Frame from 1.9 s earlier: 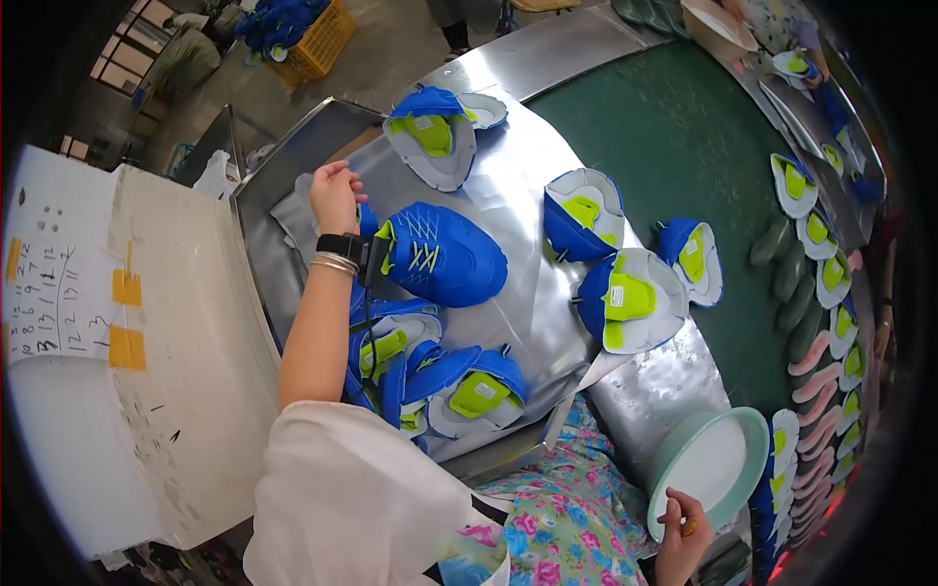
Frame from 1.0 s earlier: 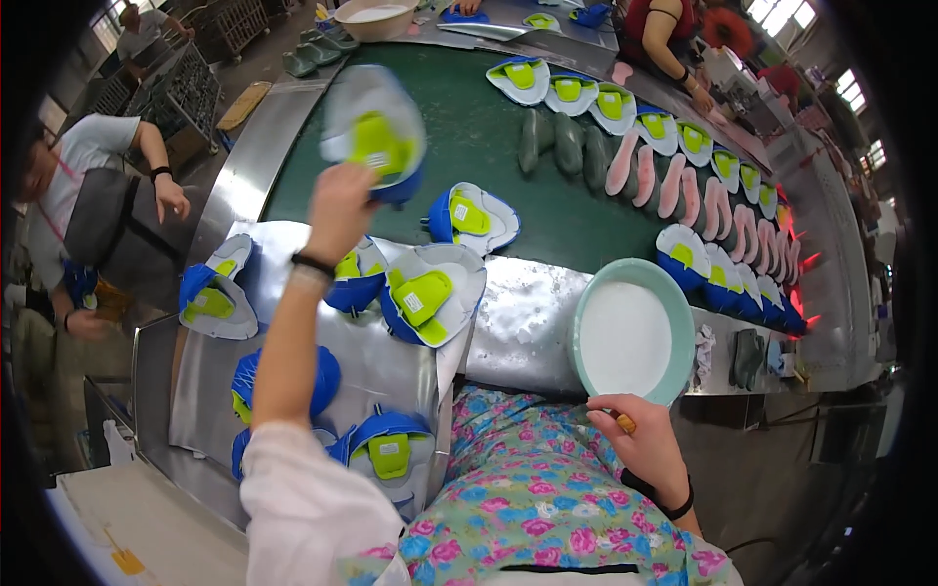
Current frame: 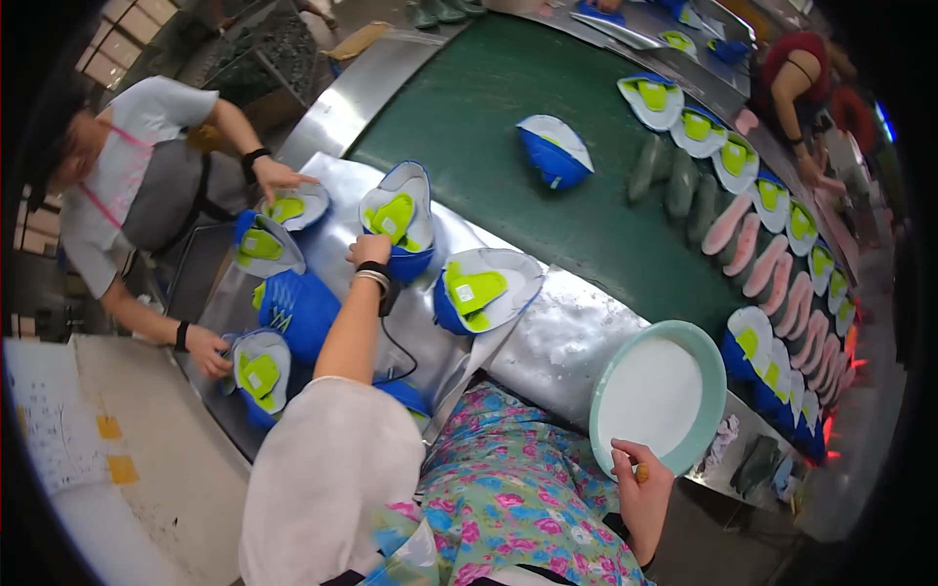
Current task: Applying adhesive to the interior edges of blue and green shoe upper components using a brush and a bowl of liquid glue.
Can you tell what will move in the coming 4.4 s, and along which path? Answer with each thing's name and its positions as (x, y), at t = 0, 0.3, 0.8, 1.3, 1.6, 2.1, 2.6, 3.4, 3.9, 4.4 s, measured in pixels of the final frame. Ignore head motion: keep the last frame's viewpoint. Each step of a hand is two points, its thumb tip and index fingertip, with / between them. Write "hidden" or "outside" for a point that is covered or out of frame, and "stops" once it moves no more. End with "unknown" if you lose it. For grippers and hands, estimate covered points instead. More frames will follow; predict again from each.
wooden-handled glue brush: (639, 470) (647, 481) (661, 476) (635, 450) (628, 438) (620, 443) (679, 480) (625, 448) (617, 452) (613, 435)
blue and green shoe upper: (396, 212) (368, 282) (352, 288) stops
blue and green shoe upper: (267, 246) (267, 246) (267, 246) (267, 246) (242, 257) (256, 169) (489, 180) stops
left hand: (387, 234)/(374, 241) (345, 273)/(321, 260) (294, 242)/(282, 235) (247, 284)/(237, 282) (246, 254)/(235, 234) (220, 206)/(210, 203) (425, 167)/(413, 163) (319, 413)/(318, 409) (393, 318)/(404, 333) (449, 282)/(460, 283)
right hand: (620, 457)/(620, 447) (626, 464)/(627, 455) (636, 451)/(633, 442) (608, 426)/(608, 415) (602, 412)/(605, 407) (604, 430)/(608, 421) (663, 457)/(664, 451) (592, 427)/(586, 418) (589, 433)/(588, 425) (586, 419)/(588, 409)

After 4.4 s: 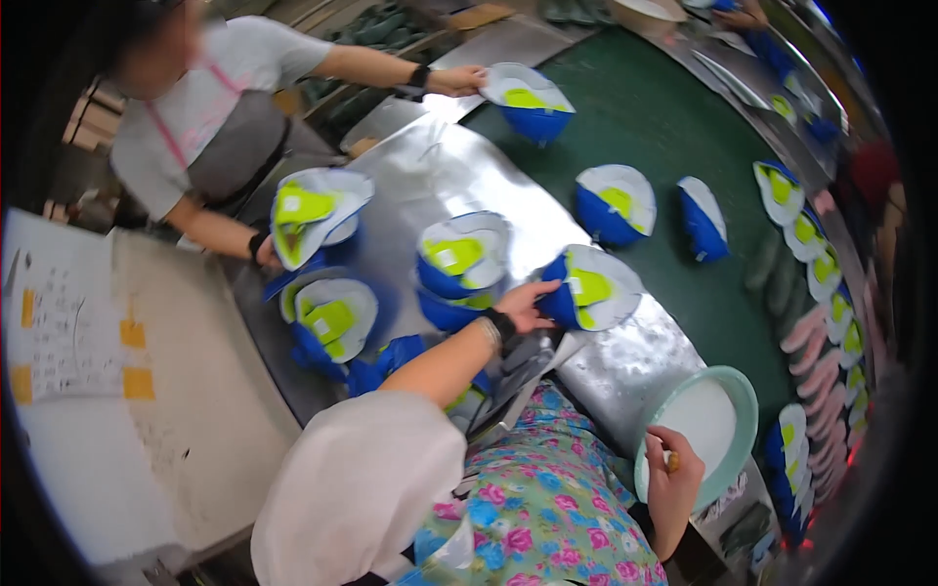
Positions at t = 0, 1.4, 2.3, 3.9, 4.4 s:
wooden-handled glue brush: (670, 460) (718, 497) (720, 501) (806, 490) (790, 410)
blue and green shoe upper: (589, 289) (618, 505) (693, 460) (781, 382) (801, 400)
left hand: (556, 282)/(561, 286) (607, 477)/(623, 426) (679, 444)/(693, 406) (748, 356)/(760, 337) (739, 270)/(733, 238)
right hand: (654, 440)/(657, 432) (725, 499)/(717, 500) (723, 498)/(720, 497) (814, 474)/(806, 466) (780, 418)/(784, 410)

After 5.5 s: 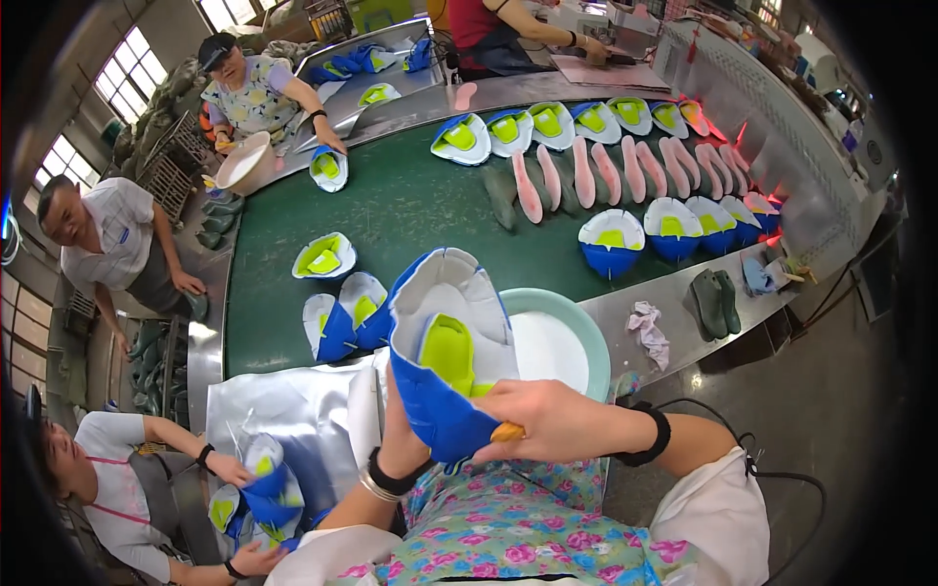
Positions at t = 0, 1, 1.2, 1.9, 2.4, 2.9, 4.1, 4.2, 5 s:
wooden-handled glue brush: (507, 431) (541, 372) (534, 367) (547, 400) (563, 346) (511, 348) (533, 248) (546, 254) (577, 277)
blue and green shoe upper: (447, 352) (461, 426) (472, 421) (456, 381) (396, 360) (493, 407) (512, 225) (525, 233) (566, 261)
blue and green shoe upper: (328, 328) (328, 328) (328, 328) (328, 328) (328, 328) (328, 328) (328, 328) (328, 328) (355, 310)
left hand: (448, 399)/(408, 338) (449, 429)/(445, 393) (455, 423)/(450, 388) (437, 391)/(434, 366) (368, 377)/(380, 360) (461, 404)/(473, 404) (486, 259)/(474, 222) (464, 268)/(456, 230) (366, 344)/(353, 327)
right hand: (486, 453)/(464, 409) (543, 379)/(543, 364) (529, 374)/(529, 360) (541, 393)/(544, 394) (567, 347)/(562, 339) (513, 354)/(509, 346) (524, 270)/(527, 254) (541, 273)/(540, 256) (576, 296)/(578, 281)

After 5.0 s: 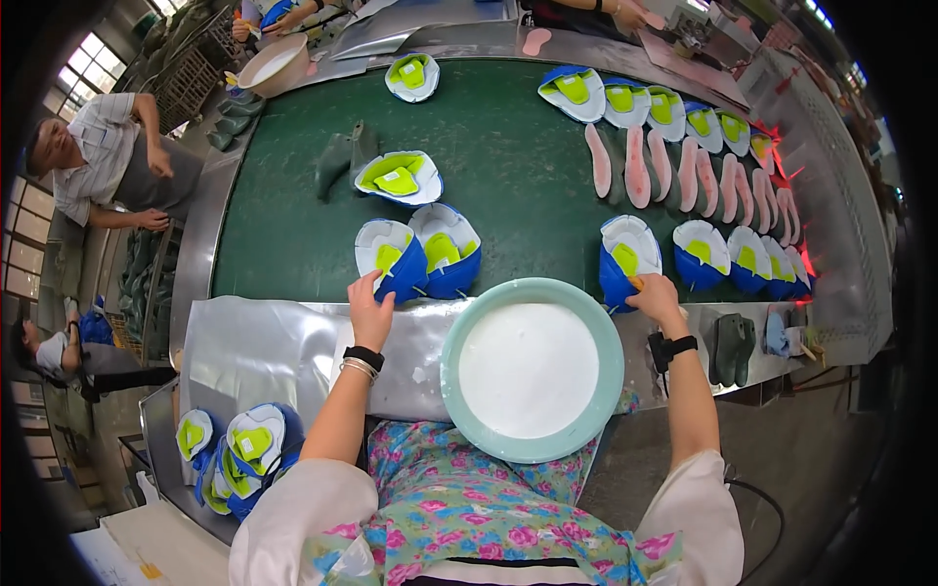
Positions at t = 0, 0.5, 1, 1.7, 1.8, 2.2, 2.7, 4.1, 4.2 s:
wooden-handled glue brush: (636, 281) (631, 279) (643, 298) (667, 316) (671, 301) (672, 290) (687, 262) (689, 238) (682, 236)
blue and green shoe upper: (630, 261) (624, 256) (638, 269) (646, 272) (649, 264) (649, 257) (651, 263) (695, 250) (695, 250)
blue and green shoe upper: (390, 258) (389, 259) (410, 202) (418, 227) (416, 231) (402, 239) (397, 247) (431, 202) (439, 198)
left hand: (391, 295)/(380, 272) (405, 293)/(396, 277) (432, 263)/(427, 243) (438, 289)/(429, 269) (428, 293)/(426, 271) (399, 296)/(406, 275) (393, 300)/(400, 279) (413, 246)/(420, 226) (424, 248)/(432, 229)
right hand: (630, 301)/(636, 286) (627, 298)/(634, 287) (640, 312)/(643, 303) (654, 315)/(653, 309) (657, 303)/(657, 297) (656, 290)/(658, 284) (678, 269)/(684, 268) (677, 243)/(685, 232) (667, 245)/(677, 230)

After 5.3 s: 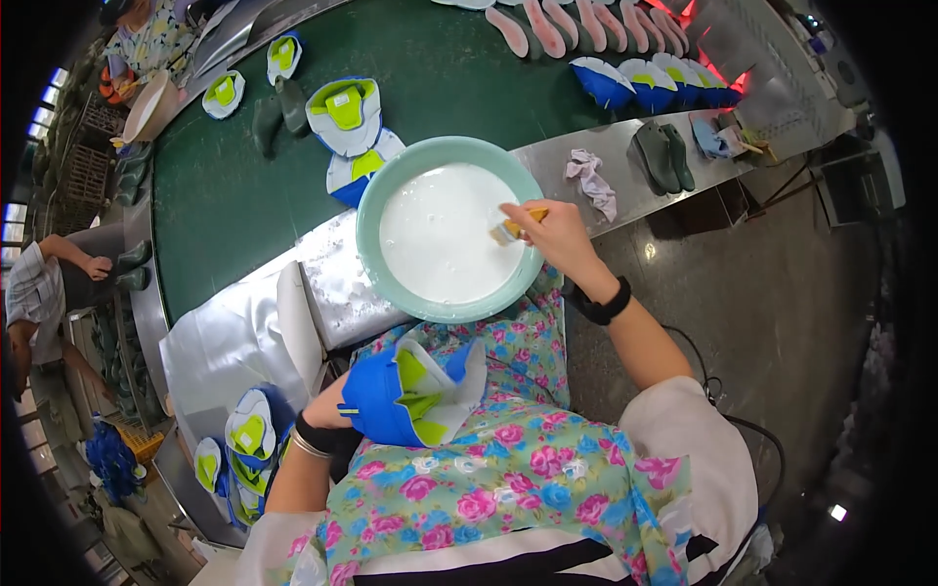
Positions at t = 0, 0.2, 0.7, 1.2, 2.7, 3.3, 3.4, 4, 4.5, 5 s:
wooden-handled glue brush: (519, 224) (484, 225) (467, 207) (487, 272) (481, 84) (569, 84) (555, 74) (578, 148) (642, 189) (667, 230)
blue and green shoe upper: (362, 170) (362, 170) (362, 170) (362, 170) (362, 170) (362, 170) (362, 170) (484, 70) (628, 158) (617, 190)
blue and green shoe upper: (413, 393) (400, 336) (414, 287) (381, 243) (423, 87) (559, 89) (556, 86) (584, 85) stops
blue and green shoe upper: (344, 114) (344, 114) (344, 114) (344, 114) (344, 114) (344, 114) (357, 111) outside (558, 51) (610, 170)
left hand: (396, 394)/(403, 352) (379, 349)/(376, 308) (383, 289)/(380, 263) (359, 262)/(356, 243) (397, 110)/(382, 74) (329, 148)/(308, 161) (340, 149)/(333, 168) (441, 38)/(439, 34) (544, 69)/(539, 79) (608, 192)/(605, 198)
right hand: (513, 215)/(515, 222) (481, 227)/(486, 220) (460, 222)/(455, 205) (472, 264)/(486, 275) (464, 95)/(465, 84) (569, 97)/(568, 87) (553, 86)/(552, 73) (562, 148)/(572, 125) (633, 211)/(636, 188) (656, 221)/(658, 215)

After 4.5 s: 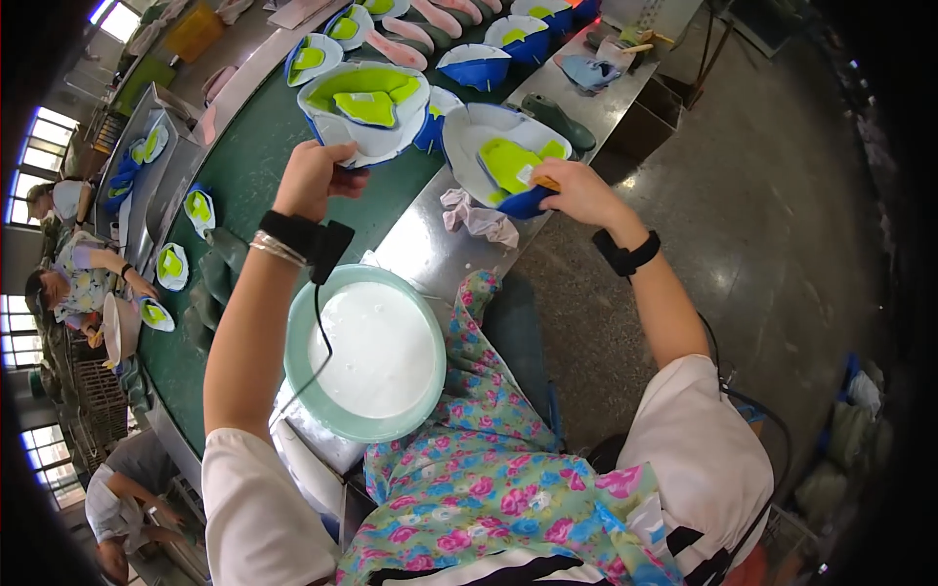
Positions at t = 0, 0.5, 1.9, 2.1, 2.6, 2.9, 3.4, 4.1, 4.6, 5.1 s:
wooden-handled glue brush: (539, 179) (597, 197) (396, 333) (382, 336) (416, 345) (414, 343) (342, 432) (361, 526) (372, 352) (312, 400)
blue and green shoe upper: (506, 158) (521, 188) stops
blue and green shoe upper: (363, 111) (502, 178) hidden hidden hidden hidden (448, 214) stops
stack of blue and green shoe uppers: hidden hidden (322, 445) (222, 406) stops
blue and green shoe upper: hidden hidden (365, 534) (365, 534) (365, 534) (325, 496) (227, 438) stops
blue and green shoe upper: hidden hidden hidden outside (415, 575) (352, 533) (263, 527) (301, 487) (362, 505) (349, 443)
left hand: (358, 142)/(363, 152) (511, 201)/(516, 206) (304, 549)/(316, 540) (339, 577)/(356, 580) (406, 571)/(388, 556) (331, 524)/(326, 523) (278, 539)/(269, 529) (342, 501)/(295, 463) (360, 529)/(350, 497) (328, 460)/(332, 438)
right hand: (542, 208)/(532, 183) (581, 196)/(580, 187) (371, 337)/(392, 334) (360, 343)/(381, 338) (389, 349)/(407, 346) (389, 349)/(408, 346) (336, 434)/(336, 423) (363, 541)/(340, 527) (364, 355)/(373, 347) (319, 408)/(306, 394)

